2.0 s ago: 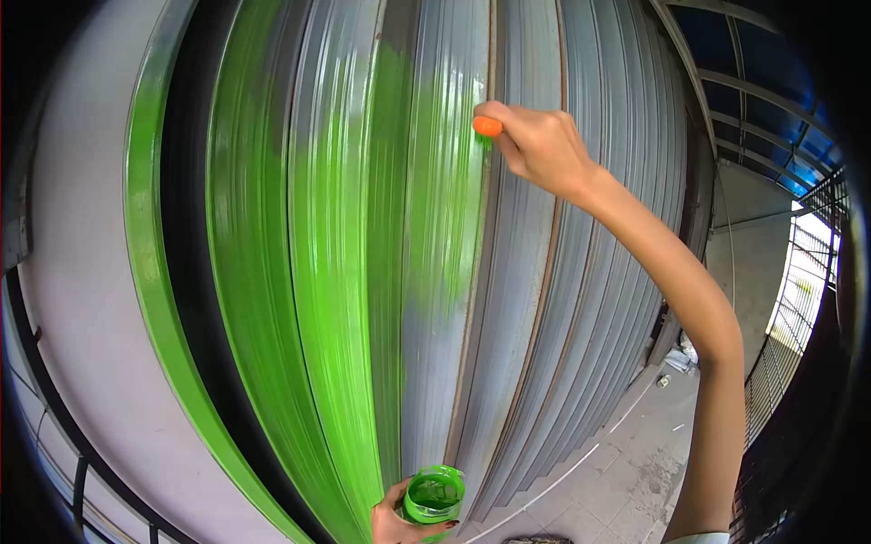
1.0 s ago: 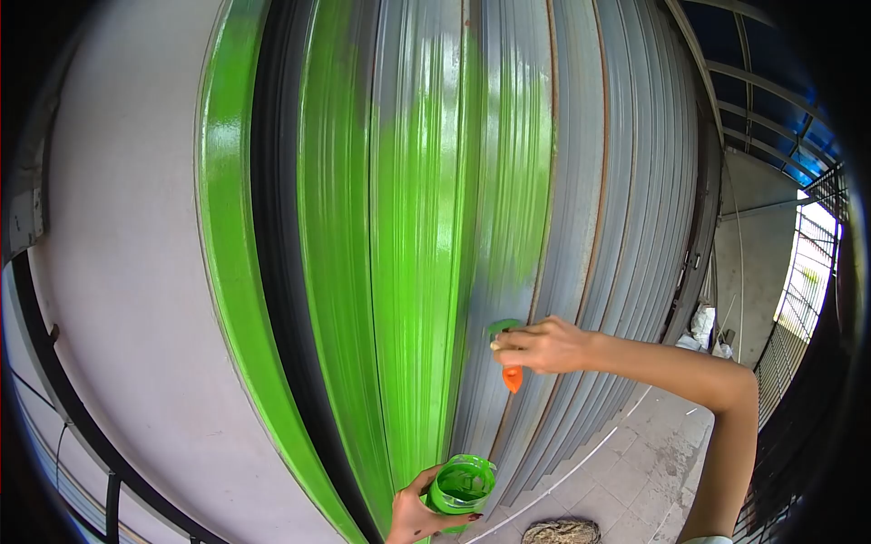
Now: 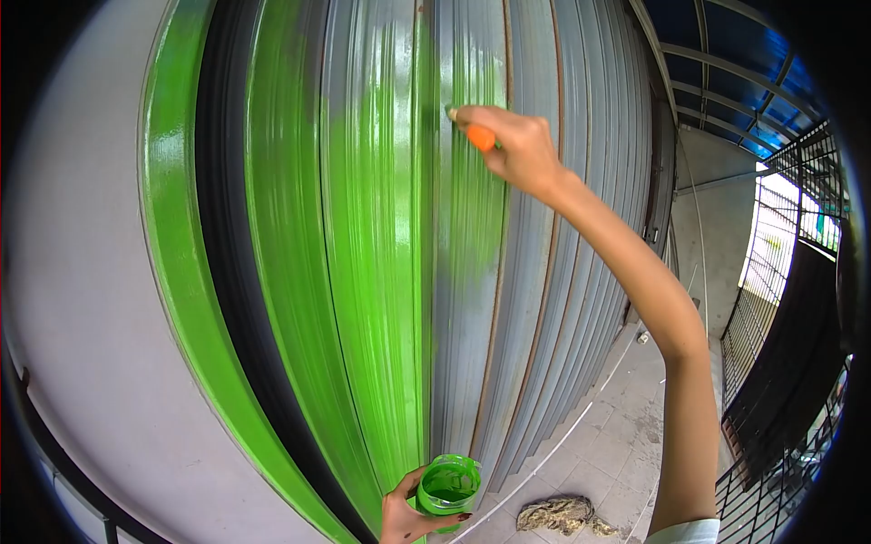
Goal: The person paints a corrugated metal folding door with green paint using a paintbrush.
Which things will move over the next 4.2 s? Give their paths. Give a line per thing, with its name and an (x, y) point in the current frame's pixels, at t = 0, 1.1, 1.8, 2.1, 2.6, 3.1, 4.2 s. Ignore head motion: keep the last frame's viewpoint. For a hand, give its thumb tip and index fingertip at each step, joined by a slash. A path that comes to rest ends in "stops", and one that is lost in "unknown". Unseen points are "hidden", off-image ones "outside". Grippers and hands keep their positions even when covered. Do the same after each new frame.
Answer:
paintbrush with orange-tipped handle: (467, 125) (451, 369) (464, 388) (499, 459) (480, 508) (471, 499) (495, 446)
jar of green paint: (448, 487) (441, 491) (428, 495) (427, 494) (439, 490) (443, 491) (445, 479)
left hand: (467, 515)/(434, 470) (459, 516)/(426, 474) (448, 521)/(410, 479) (444, 522)/(412, 471) (442, 515)/(444, 464) (444, 519)/(451, 463) (464, 505)/(427, 461)
right hand: (478, 142)/(455, 134) (462, 367)/(447, 373) (469, 391)/(467, 389) (494, 473)/(495, 463) (484, 515)/(469, 508) (473, 506)/(465, 497) (490, 450)/(496, 437)

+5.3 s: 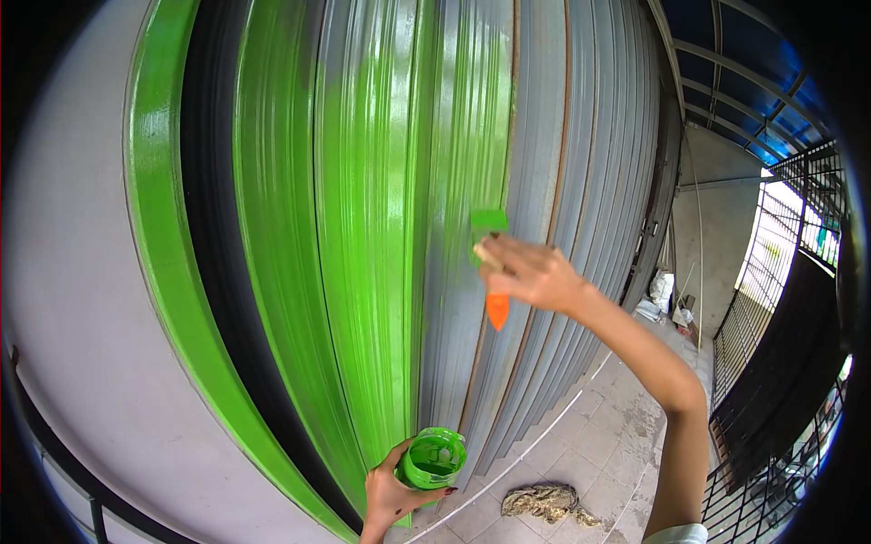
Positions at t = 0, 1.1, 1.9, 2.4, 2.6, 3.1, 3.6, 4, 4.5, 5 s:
paintbrush with orange-tipped handle: (493, 264) (470, 206) (454, 265) (488, 465) (464, 504) (440, 510) (467, 448) (467, 445) (510, 355) (450, 251)
jar of green paint: (431, 461) (430, 472) (419, 477) (406, 484) (405, 483) (409, 488) (418, 476) (414, 479) (410, 470) (416, 475)
left hand: (450, 490)/(413, 444) (448, 500)/(413, 452) (444, 507)/(408, 455) (417, 510)/(396, 451) (412, 509)/(405, 451) (406, 516)/(418, 458) (433, 502)/(401, 448) (431, 504)/(398, 453) (430, 496)/(390, 449) (432, 502)/(396, 454)
right hand: (492, 264)/(496, 264) (483, 197)/(468, 203) (460, 261)/(450, 267) (484, 480)/(492, 469) (465, 511)/(453, 507) (443, 517)/(431, 507) (458, 459)/(463, 439) (462, 447)/(467, 432) (504, 360)/(517, 347) (449, 257)/(448, 256)

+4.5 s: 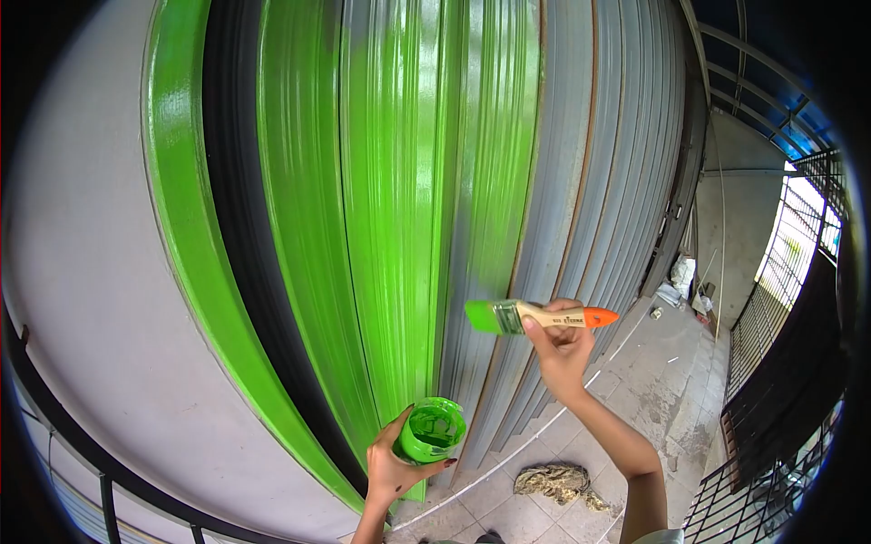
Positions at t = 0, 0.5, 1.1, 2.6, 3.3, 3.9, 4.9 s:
paintbrush with orange-tipped handle: (533, 317) (478, 213) (481, 153) (456, 367) (458, 373) (480, 373) (517, 244)
left hand: (449, 460)/(411, 411) (449, 467)/(417, 417) (452, 471)/(422, 419) stops
right hand: (528, 321)/(541, 309) (477, 219)/(477, 217) (486, 164)/(477, 164) (456, 368)/(454, 369) (467, 364)/(458, 368) (485, 368)/(482, 371) (532, 226)/(521, 230)

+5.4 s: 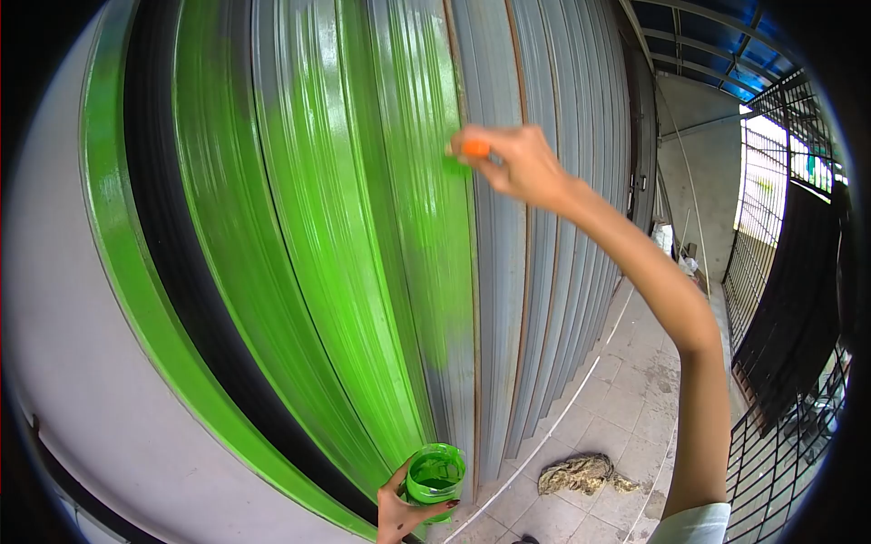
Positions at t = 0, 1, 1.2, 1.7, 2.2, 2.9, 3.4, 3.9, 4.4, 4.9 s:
paintbrush with orange-tipped handle: (465, 150) (442, 23) outside outside outside outside (486, 13) (506, 171) (517, 196) (512, 156)
jar of green paint: (434, 476) (438, 463) (452, 451) (474, 440) (476, 438) (472, 429) (473, 434) (466, 448) (448, 462) (454, 441)
left hand: (452, 501)/(426, 461) (467, 481)/(437, 439) (478, 471)/(447, 429) (503, 462)/(465, 422) (508, 458)/(465, 418) (502, 461)/(455, 420) (501, 465)/(451, 422) (493, 468)/(448, 427) (467, 475)/(434, 437) (468, 466)/(450, 432)
right hand: (472, 152)/(458, 148) (439, 26)/(431, 11) outside outside outside outside (481, 24)/(477, 14) (513, 171)/(495, 170) (513, 201)/(502, 194) (512, 156)/(506, 151)

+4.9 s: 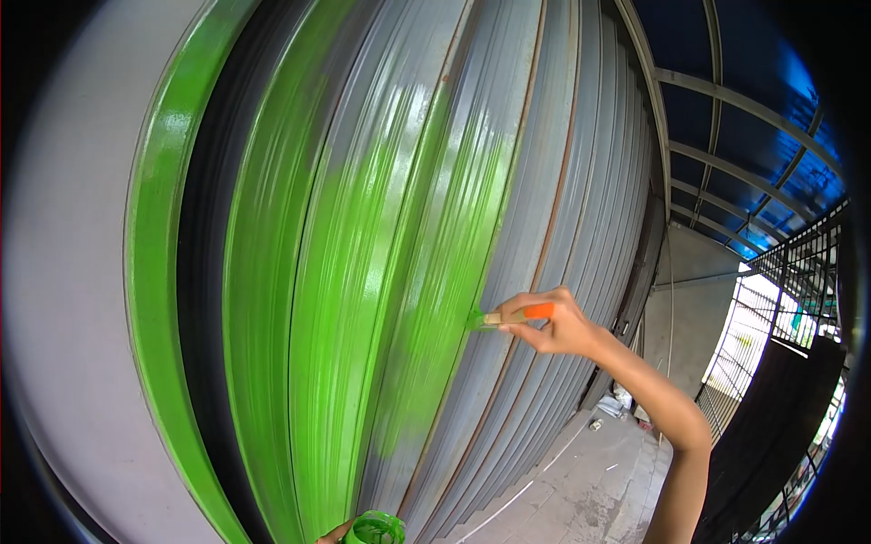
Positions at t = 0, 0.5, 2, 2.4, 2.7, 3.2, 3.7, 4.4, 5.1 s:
paintbrush with orange-tipped handle: (506, 318) (496, 369) (544, 229) (519, 284) (550, 315) (468, 507) (441, 529) (434, 535) (464, 475)
jar of green paint: (374, 530) (400, 527) hidden (397, 528) (397, 522) (414, 521) (416, 524) (416, 522) (409, 513)
left hand: outside/(372, 522) outside/(392, 518) unknown
right hand: (506, 319)/(503, 313) (501, 351)/(495, 357) (537, 232)/(536, 227) (517, 288)/(513, 284) (539, 324)/(550, 308) (455, 518)/(458, 507) (440, 531)/(440, 522) (440, 534)/(435, 529) (457, 483)/(459, 466)

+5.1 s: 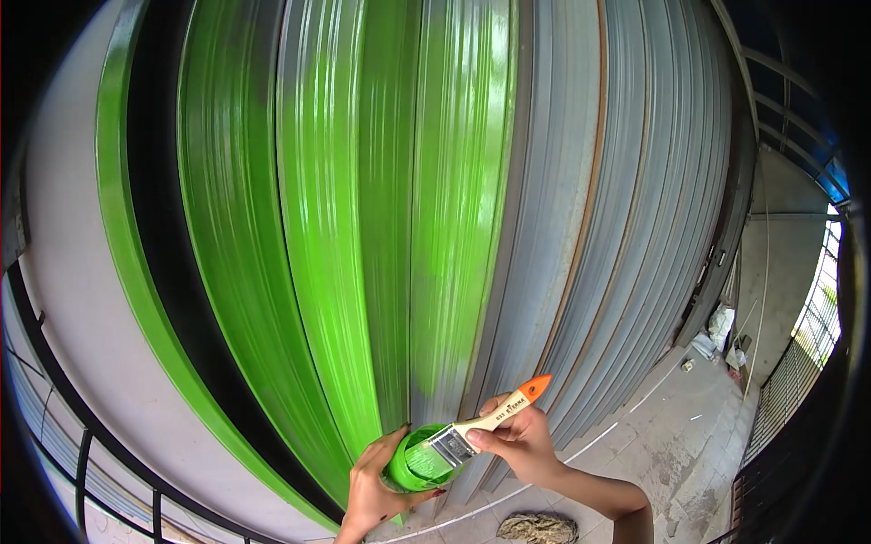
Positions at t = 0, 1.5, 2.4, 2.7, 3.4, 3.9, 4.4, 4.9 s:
paintbrush with orange-tipped handle: (483, 424) (545, 177) (551, 169) (507, 344) (499, 359) (494, 415) (480, 487) (455, 501)
jar of green paint: (422, 460) (417, 456) (417, 461) (413, 468) (405, 474) (401, 475) (414, 486) (402, 476)
left hand: (437, 489)/(404, 429) (430, 487)/(401, 429) (430, 492)/(405, 436) (432, 499)/(404, 443) (421, 506)/(391, 450) (419, 506)/(384, 450) (424, 507)/(401, 456) (403, 505)/(405, 455)
right hand: (472, 434)/(481, 413) (547, 177)/(541, 172) (549, 164)/(547, 159) (506, 342)/(509, 340) (496, 359)/(499, 357) (492, 419)/(494, 415) (473, 498)/(473, 485) (450, 503)/(438, 497)

